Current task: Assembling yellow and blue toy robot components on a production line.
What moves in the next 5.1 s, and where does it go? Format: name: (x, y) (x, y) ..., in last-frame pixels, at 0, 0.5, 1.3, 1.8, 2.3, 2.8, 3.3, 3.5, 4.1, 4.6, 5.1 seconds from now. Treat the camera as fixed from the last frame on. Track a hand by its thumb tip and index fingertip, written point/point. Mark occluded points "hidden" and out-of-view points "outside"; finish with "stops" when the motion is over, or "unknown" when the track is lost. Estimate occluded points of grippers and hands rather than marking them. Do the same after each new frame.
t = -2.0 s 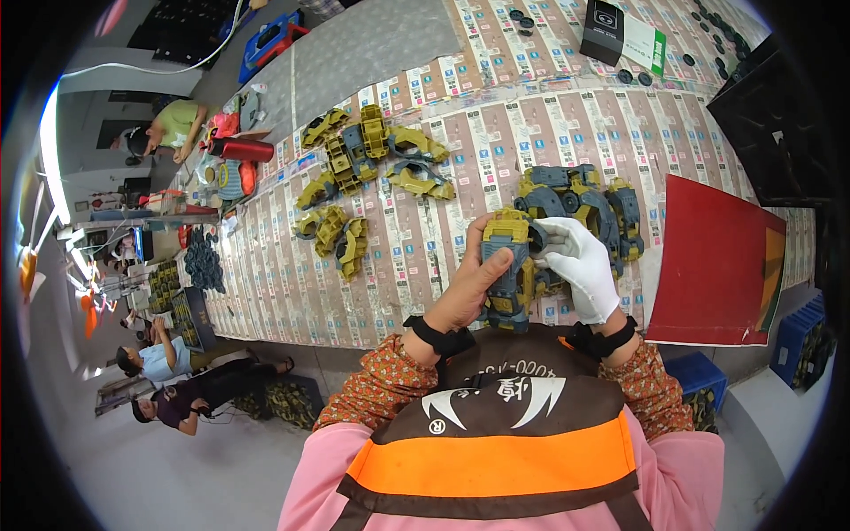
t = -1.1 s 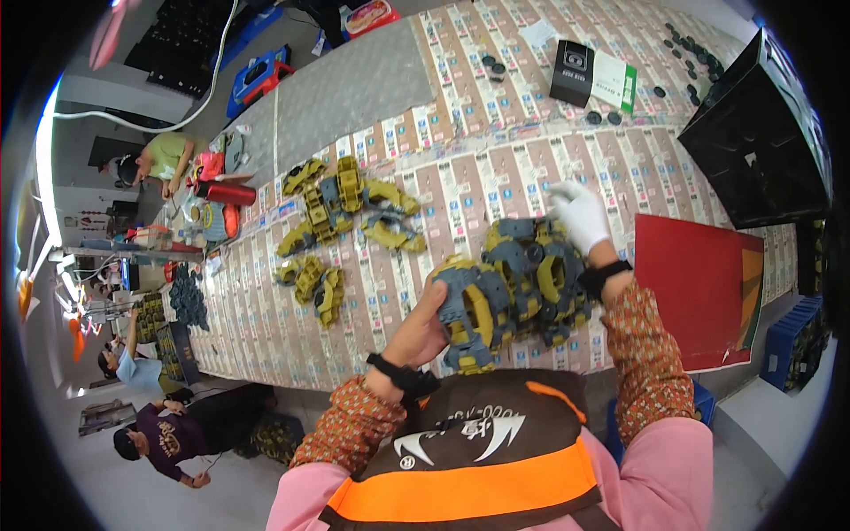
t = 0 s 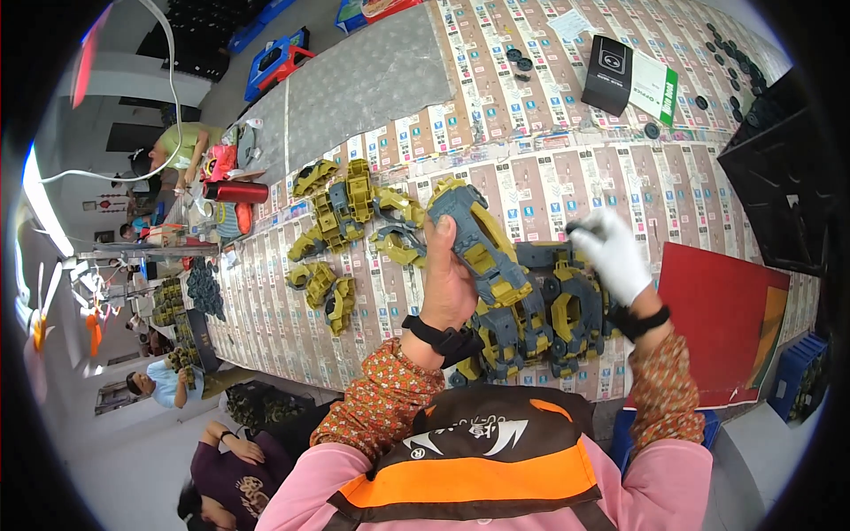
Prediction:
yellow and blue toy car: (478, 246) (464, 294) (454, 323) (489, 337) (473, 359) (461, 359) (480, 361) (484, 358) (463, 370) (515, 342) (566, 318)
dark toy wheel: (575, 230) (521, 325) (510, 364) (517, 398) (512, 403) (507, 408) (503, 414) (511, 409) hidden hidden (550, 362)
left hand: (444, 219)/(466, 204) (440, 286)/(436, 238) (431, 326)/(409, 264) (461, 335)/(450, 269) (452, 325)/(483, 302) (426, 331)/(456, 298) (432, 320)/(485, 302) (432, 324)/(485, 301) (397, 356)/(458, 320) (515, 326)/(496, 286) (519, 320)/(505, 291)
right hand: (578, 234)/(582, 228) (523, 322)/(527, 300) (516, 354)/(518, 334) (531, 387)/(526, 356) (531, 419)/(503, 390) (511, 418)/(501, 376) (540, 396)/(524, 393) (543, 398)/(532, 398) (531, 419)/(514, 394) (549, 387)/(558, 350) (586, 317)/(625, 276)

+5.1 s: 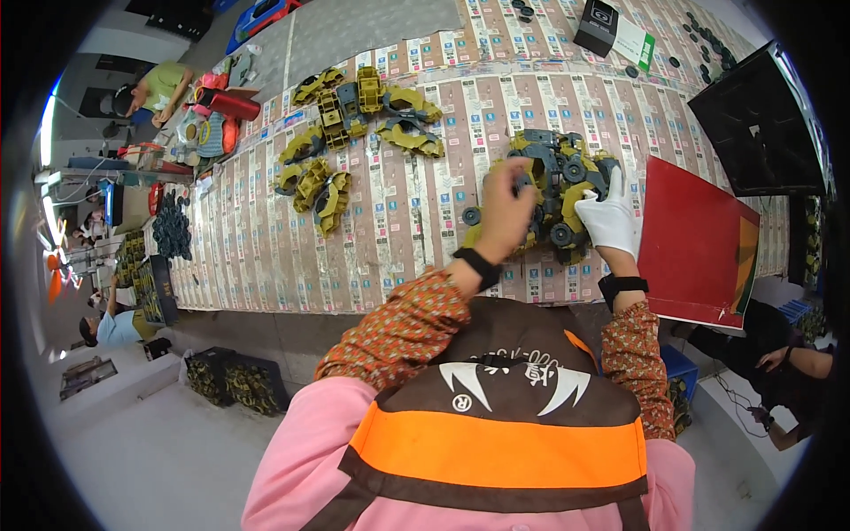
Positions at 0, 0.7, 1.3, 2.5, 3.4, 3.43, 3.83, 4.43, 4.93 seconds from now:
yellow and blue toy car: (568, 203) (548, 215) (530, 217) (685, 467) (678, 430) (678, 428) (681, 411) stops
bunch of yellow and blue toy cars: (551, 202) (550, 203) (540, 202) (694, 445) (680, 424) (680, 423) (679, 408) (666, 417) (669, 405)
dark toy wheel: (562, 235) (541, 254) (528, 258) (640, 465) (658, 436) (659, 434) (665, 412) hidden hidden
left hand: (530, 190)/(516, 163) (523, 190)/(493, 179) (518, 201)/(488, 164) (681, 446)/(714, 397) (684, 424)/(686, 396) (684, 422)/(686, 394) (685, 404)/(685, 381) (681, 402)/(693, 386) (681, 382)/(681, 375)
right hand: (588, 198)/(619, 165) (566, 201)/(589, 171) (554, 198)/(585, 170) (682, 448)/(694, 463) (672, 430)/(679, 439) (672, 428)/(679, 437) (677, 415)/(681, 422) (658, 443)/(658, 440) (666, 425)/(673, 429)

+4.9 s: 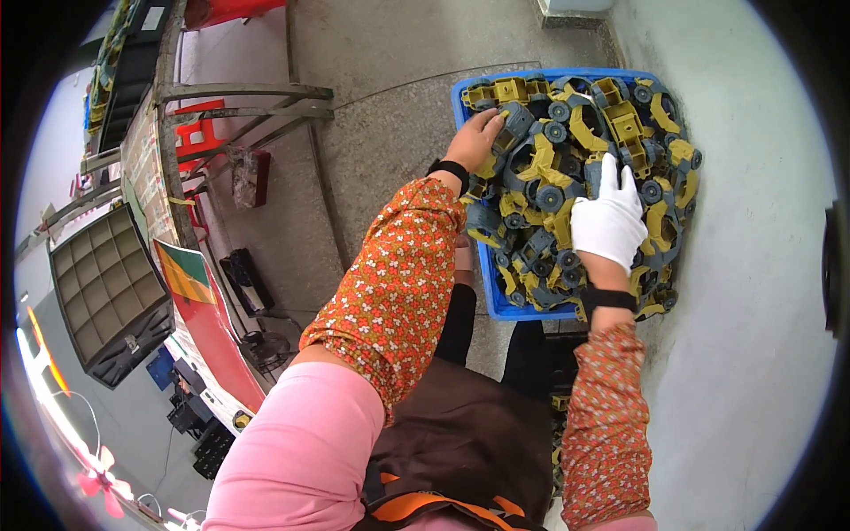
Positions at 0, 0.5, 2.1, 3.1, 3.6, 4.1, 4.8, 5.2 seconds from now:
left hand: (500, 120)/(494, 111) (443, 186)/(437, 182) (430, 256)/(422, 242) (403, 306)/(405, 297) (456, 433)/(455, 420) (437, 527)/(414, 496) outside/(311, 523) (272, 510)/(267, 505)
right hand: (592, 196)/(616, 158) (624, 253)/(646, 236) (620, 139)/(635, 129) (650, 161)/(642, 147) (538, 364)/(521, 360) (432, 354)/(425, 329) (314, 441)/(302, 417) (241, 433)/(248, 419)

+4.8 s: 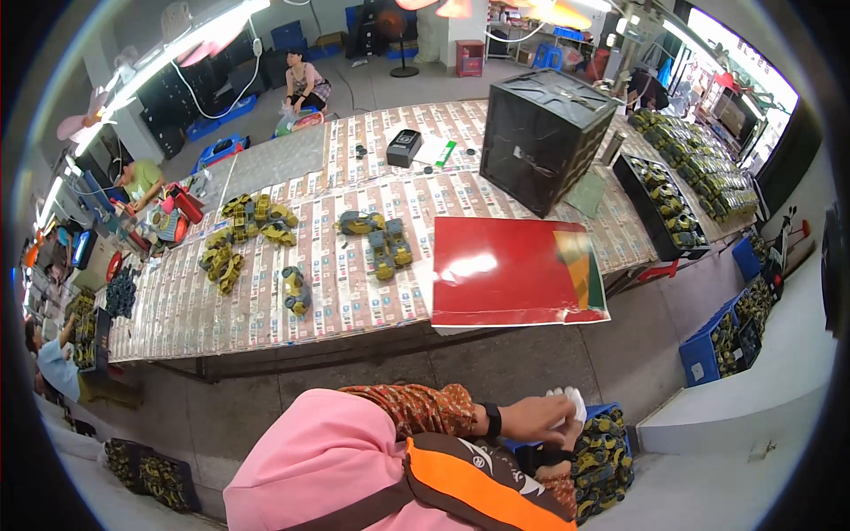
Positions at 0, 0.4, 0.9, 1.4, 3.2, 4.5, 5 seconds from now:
handful of dark toy wheels: hidden hidden hidden hidden (535, 150) (548, 145) (398, 185)
left hand: (564, 432)/(564, 416) (478, 343)/(475, 334) (446, 253)/(441, 241) (471, 257)/(470, 250) (534, 166)/(539, 152) (540, 163)/(542, 149) (407, 197)/(403, 179)
right hand: (572, 402)/(566, 388) (508, 308)/(501, 308) (456, 239)/(447, 234) (454, 223)/(449, 218) (622, 132)/(633, 137) unknown

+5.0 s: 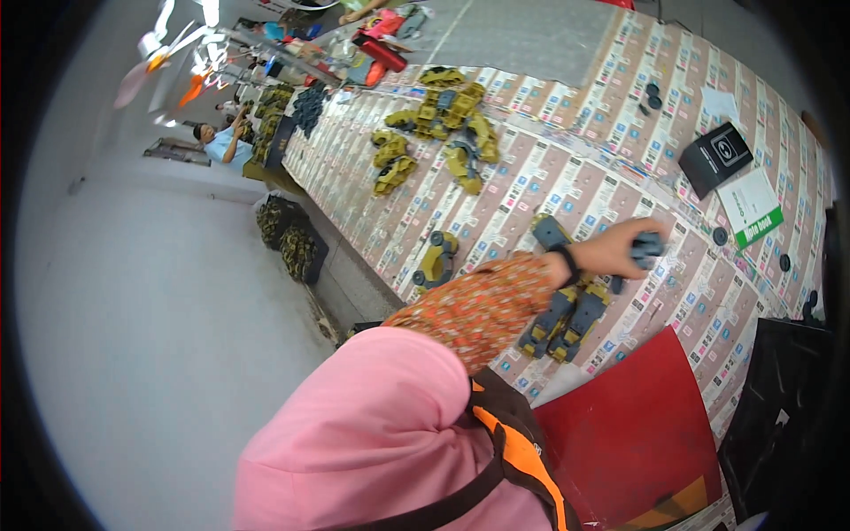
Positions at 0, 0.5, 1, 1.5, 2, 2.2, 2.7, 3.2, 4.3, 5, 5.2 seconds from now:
yellow and blue toy car: (551, 236) (551, 236) (551, 236) (486, 239) (532, 310) (518, 306) (490, 309) stops
yellow and blue toy car: (436, 262) (436, 262) (436, 262) (436, 262) (452, 272) (469, 277) (473, 267) (484, 289) stops
handful of dark toy wheels: (647, 248) (455, 194) (456, 203) (429, 224) stops
yellow and blue toy car body: (394, 175) (394, 175) (394, 175) (394, 175) (394, 175) (394, 175) (394, 175) (394, 175) (405, 196) (340, 206) (340, 211)
dark toy wheel: hidden hidden hidden hidden hidden hidden hidden (474, 224) (421, 214) (377, 203) (378, 208)
left hand: (644, 276)/(665, 237) (469, 215)/(473, 182) (456, 220)/(466, 190) (421, 230)/(424, 209) (450, 292)/(457, 266) (457, 292)/(476, 272) (404, 243)/(411, 242) (378, 212)/(386, 209) (405, 195)/(410, 196) (345, 198)/(372, 188) (346, 204)/(372, 193)

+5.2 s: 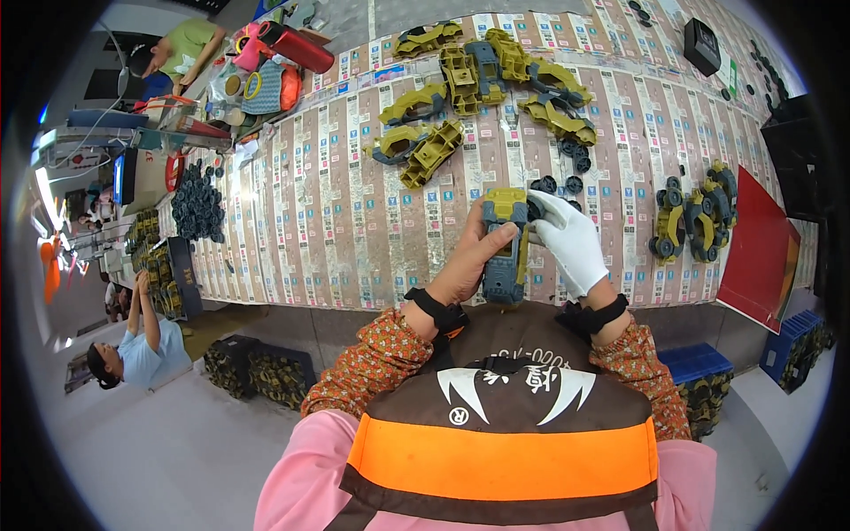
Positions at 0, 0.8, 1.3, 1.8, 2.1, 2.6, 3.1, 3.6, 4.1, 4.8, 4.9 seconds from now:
yellow and blue toy car body: (503, 244) (514, 250) (518, 258) (524, 258) (509, 235) (524, 225) (530, 228) (530, 258) (501, 251) (518, 240) (518, 241)
dark toy wheel: (534, 210) (537, 216) (539, 233) hidden hidden hidden hidden hidden hidden hidden hidden
dark toy wheel: hidden hidden (595, 241) (589, 238) (599, 236) (550, 245) (545, 264) hidden hidden hidden hidden
dark toy wheel: hidden hidden hidden (581, 243) (581, 243) (581, 243) (581, 243) (571, 237) (531, 260) (551, 253) (558, 254)
left hand: (513, 227)/(505, 197) (522, 234)/(508, 201) (528, 240)/(508, 211) (527, 234)/(533, 231) (501, 211)/(518, 211) (512, 201)/(523, 198) (529, 214)/(527, 198) (525, 275)/(525, 240) (482, 271)/(484, 220) (522, 230)/(512, 193) (523, 229)/(512, 192)
right hand: (537, 219)/(531, 192) (542, 226)/(544, 211) (542, 248)/(543, 221) (600, 238)/(591, 222) (592, 243)/(592, 230) (550, 254)/(548, 232) (551, 278)/(542, 252) (567, 242)/(582, 235) (522, 273)/(530, 255) (554, 253)/(548, 239) (559, 250)/(551, 235)

